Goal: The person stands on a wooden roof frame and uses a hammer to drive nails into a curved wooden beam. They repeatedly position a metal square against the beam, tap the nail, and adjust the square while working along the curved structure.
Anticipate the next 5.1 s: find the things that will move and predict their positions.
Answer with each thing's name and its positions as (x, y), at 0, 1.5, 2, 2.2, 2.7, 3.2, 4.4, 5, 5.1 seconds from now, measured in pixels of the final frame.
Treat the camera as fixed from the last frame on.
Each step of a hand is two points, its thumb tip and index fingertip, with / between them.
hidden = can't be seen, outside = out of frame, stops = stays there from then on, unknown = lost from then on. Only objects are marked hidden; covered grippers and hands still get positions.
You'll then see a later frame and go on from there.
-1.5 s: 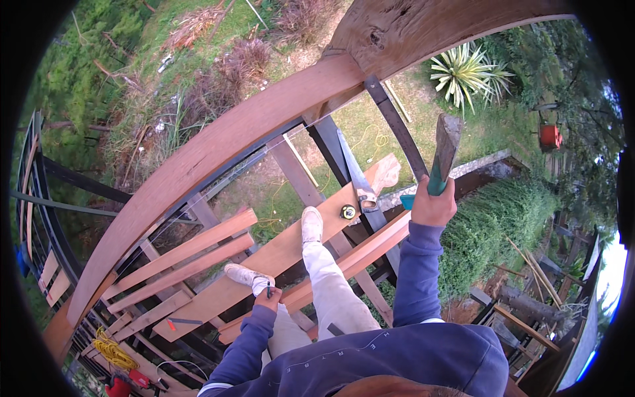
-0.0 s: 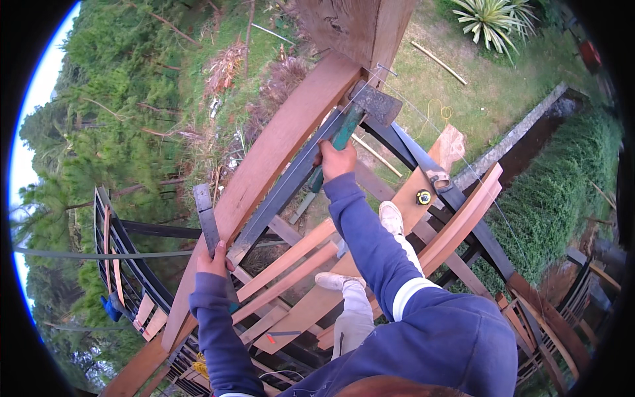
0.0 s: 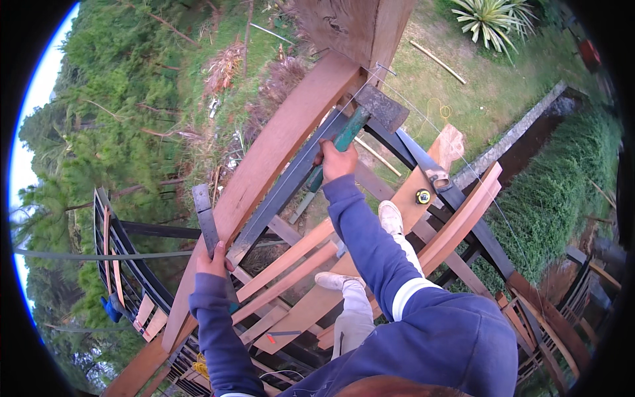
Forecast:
green-handled hatchet hammer: (351, 127) (458, 213) (487, 152) (484, 147) (482, 145) (490, 114) (483, 142) (486, 167) (470, 201)
metal try square with teal handle: (213, 242) (402, 187) (434, 117) (432, 116) (430, 114) (448, 104) (433, 115) (428, 136) (398, 185)
black pencil: hidden (378, 217) (360, 296) (354, 300) (353, 301) (358, 293) (360, 309) (353, 294) (351, 277)
left hand: (220, 241)/(225, 247) (392, 215)/(390, 206) (370, 295)/(366, 294) (363, 299)/(360, 299) (361, 300)/(359, 301) (363, 296)/(362, 298) (366, 308)/(366, 311) (363, 293)/(362, 290) (365, 274)/(363, 265)
right hand: (324, 139)/(329, 142) (434, 229)/(442, 225) (474, 159)/(486, 160) (471, 156)/(484, 156) (471, 156)/(484, 153) (474, 138)/(493, 130) (469, 154)/(482, 157) (467, 180)/(479, 177) (447, 219)/(457, 211)

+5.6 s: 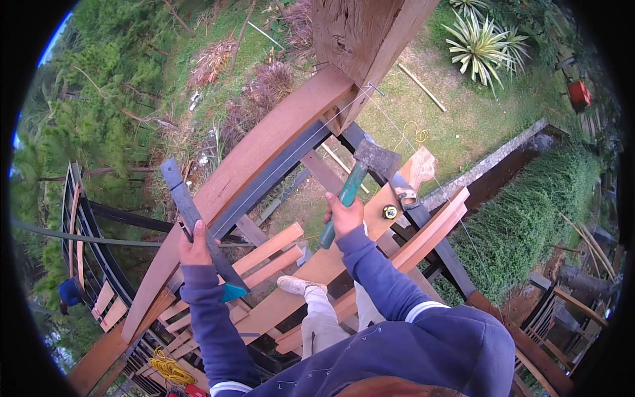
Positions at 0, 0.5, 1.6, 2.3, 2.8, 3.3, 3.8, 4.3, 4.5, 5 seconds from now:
green-handled hatchet hammer: (353, 182) (326, 129) (326, 134) (325, 130) (335, 134) (321, 130) (354, 186) (365, 91) stops
metal try square with teal handle: (201, 232) (182, 224) (179, 223) (181, 223) (179, 224) (179, 223) (185, 222) (190, 215) stops
black pencil: (186, 232) (172, 217) (170, 222) (170, 221) (169, 220) (168, 221) (174, 220) (181, 210) (182, 209) (183, 205)
left hand: (196, 220)/(203, 225) (181, 210)/(186, 217) (178, 215)/(182, 220) (177, 212)/(180, 217) (177, 212)/(181, 216) (176, 213)/(180, 217) (181, 210)/(182, 218) (187, 204)/(186, 213) stops
right hand: (329, 196)/(335, 200) (304, 140)/(306, 140) (303, 142)/(306, 142) (299, 139)/(303, 139) (302, 138)/(306, 138) (299, 139)/(303, 139) (337, 205)/(344, 195) (368, 117)/(380, 101) (362, 113)/(375, 108) (364, 108)/(373, 105)

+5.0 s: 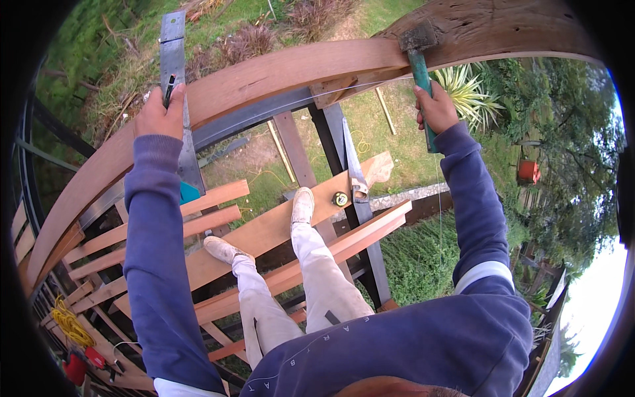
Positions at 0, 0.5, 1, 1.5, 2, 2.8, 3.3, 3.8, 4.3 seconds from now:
green-handled hatchet hammer: (421, 76) (438, 122) (424, 122) (421, 74) (374, 198) (454, 184) (456, 164) (453, 164) (429, 215)
metal try square with teal handle: (176, 107) (171, 106) (169, 106) (193, 84) (185, 87) (430, 136) (430, 123) (427, 121) (388, 163)
black pencil: (169, 91) (162, 95) (161, 92) (195, 75) (188, 89) (294, 227) (236, 288) (241, 285) (249, 282)
left hand: (180, 87)/(169, 99) (177, 86)/(166, 98) (177, 84)/(167, 94) (196, 80)/(185, 93) (193, 92)/(184, 107) (302, 229)/(296, 225) (242, 291)/(237, 294) (248, 289)/(244, 292) (257, 280)/(258, 281)
right hand: (415, 89)/(417, 92) (422, 136)/(423, 138) (415, 135)/(420, 129) (417, 80)/(415, 82) (347, 205)/(351, 197) (439, 183)/(444, 183) (444, 167)/(449, 167) (440, 166)/(447, 169) (410, 213)/(416, 207)

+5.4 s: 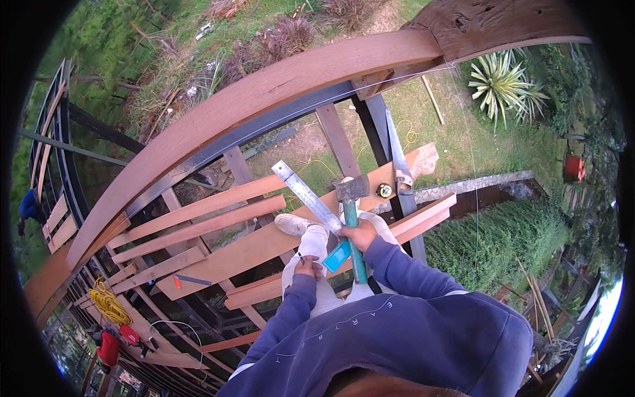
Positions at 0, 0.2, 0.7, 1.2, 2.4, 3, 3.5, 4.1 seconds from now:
green-handled hatchet hammer: (351, 216) (344, 177) (267, 163) (239, 140) hidden hidden (308, 125) (308, 125)
metal try square with teal handle: (316, 205) (308, 167) (232, 180) (206, 183) (241, 179) (261, 165) (304, 134) (373, 102)
black pencil: (302, 258) (300, 252) (235, 182) (201, 185) (243, 181) (250, 164) (256, 160) (294, 149)
left hand: (308, 255)/(316, 257) (306, 247)/(315, 248) (240, 176)/(237, 184) (204, 181)/(205, 187) (247, 181)/(240, 178) (260, 160)/(260, 157) (265, 152)/(260, 151) (311, 139)/(295, 130)
right hand: (341, 231)/(342, 231) (333, 187)/(337, 188) (266, 178)/(264, 174) (241, 154)/(237, 153) (247, 129)/(247, 122) (239, 134)/(242, 149) (303, 121)/(304, 129) (411, 96)/(398, 94)

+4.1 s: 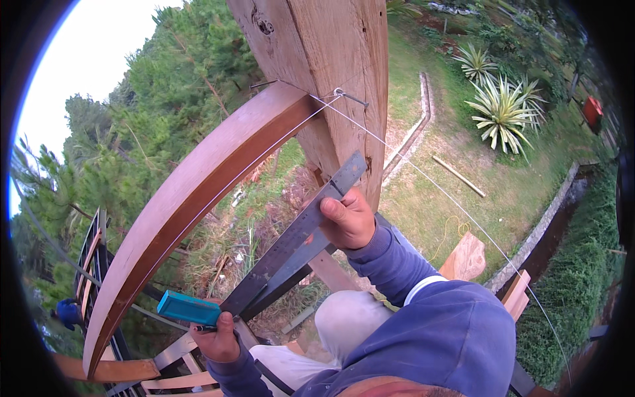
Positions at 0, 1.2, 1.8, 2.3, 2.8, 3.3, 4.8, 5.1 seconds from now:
metal try square with teal handle: (287, 241) (265, 195) (257, 188) (251, 183) (246, 181) stops
black pencil: (206, 329) (179, 307) (178, 303) (173, 300) (164, 292) (158, 293) stops
left hand: (222, 315)/(214, 305) (197, 278)/(185, 277) (189, 272)/(182, 272) (183, 267)/(176, 268) (176, 259)/(167, 260) (171, 259)/(162, 259) stops
right hand: (329, 201)/(310, 209) (314, 148)/(301, 154) (306, 141)/(293, 146) (300, 138)/(289, 147) (298, 134)/(287, 142) stops

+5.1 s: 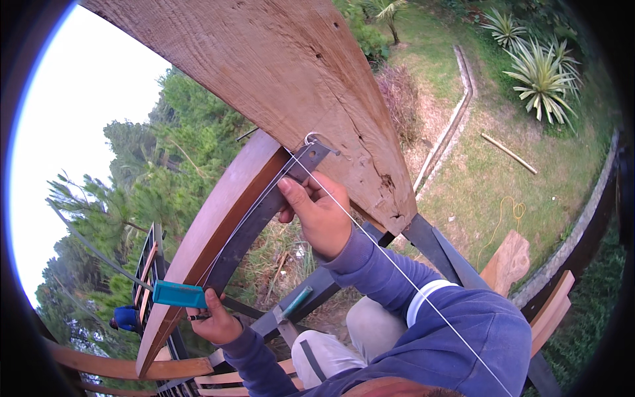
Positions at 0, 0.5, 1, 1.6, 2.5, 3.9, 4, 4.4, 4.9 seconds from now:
metal try square with teal handle: (253, 223) (324, 289) (347, 273) (289, 249) (261, 223) (254, 221) stops
black pencil: (197, 318) (257, 340) (274, 342) (387, 231) (377, 146) (381, 160) stops
left hand: (207, 291)/(199, 288) (270, 324)/(263, 323) (283, 325)/(270, 311) (230, 314)/(220, 305) (214, 297)/(208, 287) (204, 288)/(196, 279) stops
right hand: (284, 184)/(280, 187) (310, 323)/(302, 317) (295, 328)/(288, 318) (370, 243)/(364, 239) (339, 158)/(332, 145) (339, 166)/(330, 148) stops

